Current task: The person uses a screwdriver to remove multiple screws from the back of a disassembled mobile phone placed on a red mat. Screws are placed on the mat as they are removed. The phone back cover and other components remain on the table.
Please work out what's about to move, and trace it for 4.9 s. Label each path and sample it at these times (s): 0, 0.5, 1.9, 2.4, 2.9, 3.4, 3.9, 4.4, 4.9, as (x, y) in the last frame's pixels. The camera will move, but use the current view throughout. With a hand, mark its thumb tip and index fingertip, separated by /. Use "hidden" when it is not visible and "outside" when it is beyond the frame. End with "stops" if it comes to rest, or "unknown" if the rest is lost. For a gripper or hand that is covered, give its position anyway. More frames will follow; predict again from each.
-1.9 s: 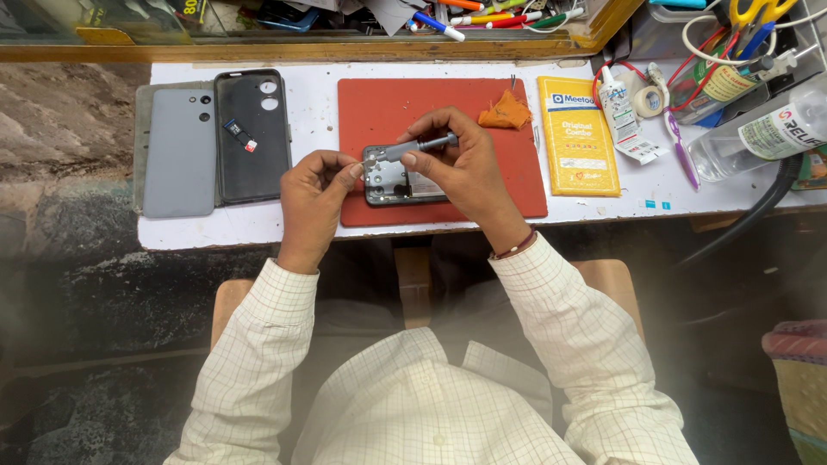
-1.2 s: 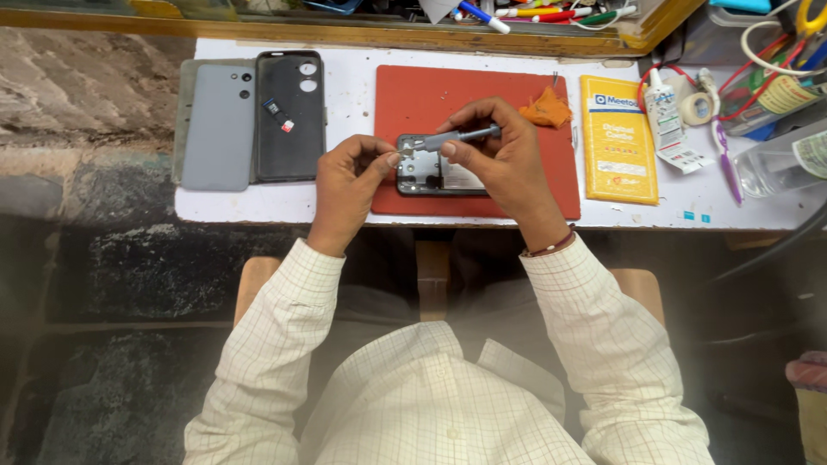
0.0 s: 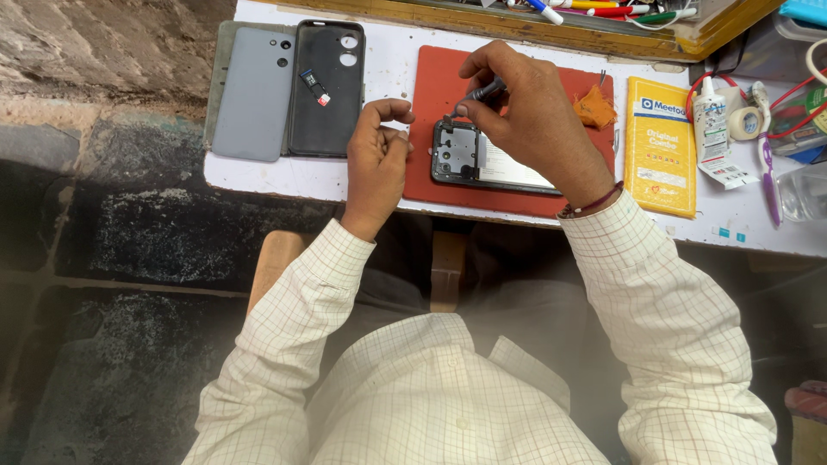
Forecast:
grey precision screwdriver: (481, 93) (479, 92) (451, 91) (446, 92) (449, 87) (447, 94) (538, 100) (632, 106) (649, 175)
left hand: (403, 136)/(408, 110) (402, 138)/(408, 111) (431, 154)/(414, 88) (433, 154)/(414, 87) (433, 151)/(414, 85) (432, 154)/(413, 88) (431, 154)/(411, 89) (466, 87)/(461, 84) (480, 79)/(475, 80)
right hand: (460, 106)/(469, 75) (457, 106)/(463, 75) (441, 99)/(431, 66) (442, 98)/(425, 67) (442, 96)/(438, 58) (437, 98)/(429, 51) (437, 93)/(429, 66) (628, 96)/(663, 80) (654, 167)/(686, 158)

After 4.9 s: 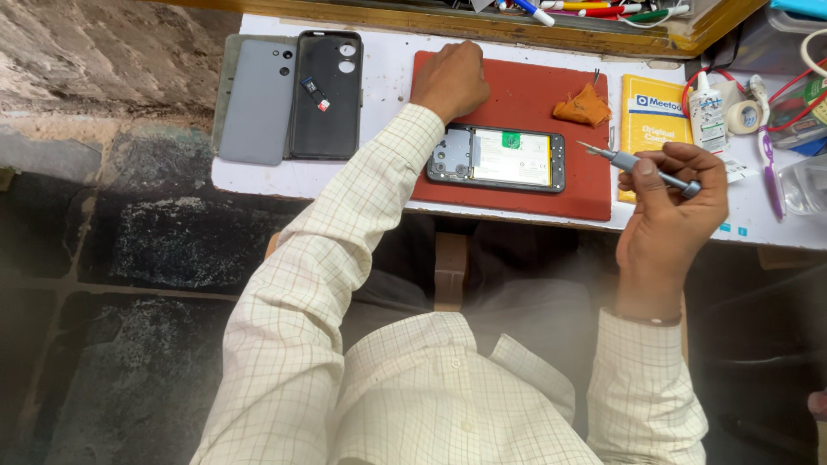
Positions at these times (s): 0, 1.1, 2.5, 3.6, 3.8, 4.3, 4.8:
grey precision screwdriver: (640, 168) (624, 182) (486, 152) (462, 146) (459, 145) (430, 145) (432, 141)
left hand: (473, 82)/(469, 82) (465, 80)/(454, 81) (390, 135)/(386, 135) (383, 135)/(382, 137) (385, 135)/(382, 137) (388, 142)/(381, 133) (385, 147)/(379, 133)
right hand: (643, 159)/(675, 149) (626, 176)/(654, 167) (473, 160)/(486, 129) (448, 163)/(450, 132) (441, 159)/(445, 132) (417, 156)/(415, 131) (422, 154)/(420, 130)

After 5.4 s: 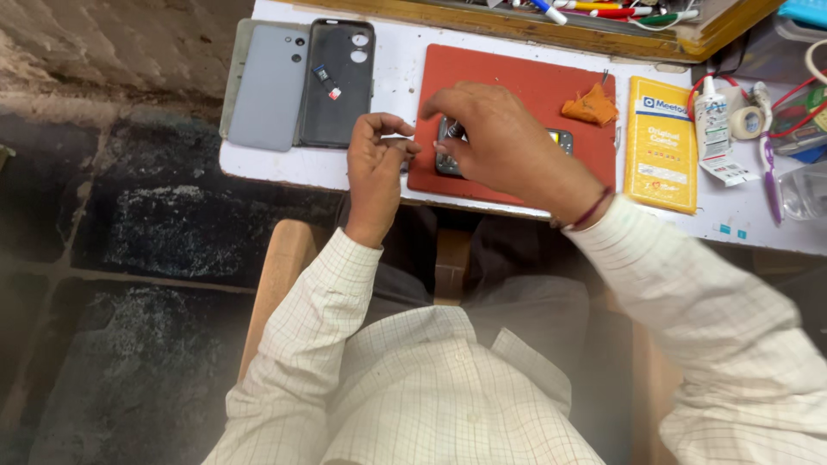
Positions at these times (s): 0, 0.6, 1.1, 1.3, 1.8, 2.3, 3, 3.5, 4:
grey precision screwdriver: (454, 132) (449, 129) (462, 129) (596, 122) (719, 230) outside hidden hidden hidden
left hand: (402, 146)/(399, 127) (401, 147)/(398, 125) (404, 150)/(399, 125) (421, 153)/(420, 121) (473, 179)/(466, 92) (463, 179)/(459, 106) (452, 180)/(448, 110) (454, 179)/(451, 108) (450, 132)/(452, 111)
right hand: (439, 147)/(429, 117) (437, 135)/(440, 106) (457, 144)/(445, 104) (586, 124)/(615, 94) (722, 233)/(741, 222) outside outside outside unknown

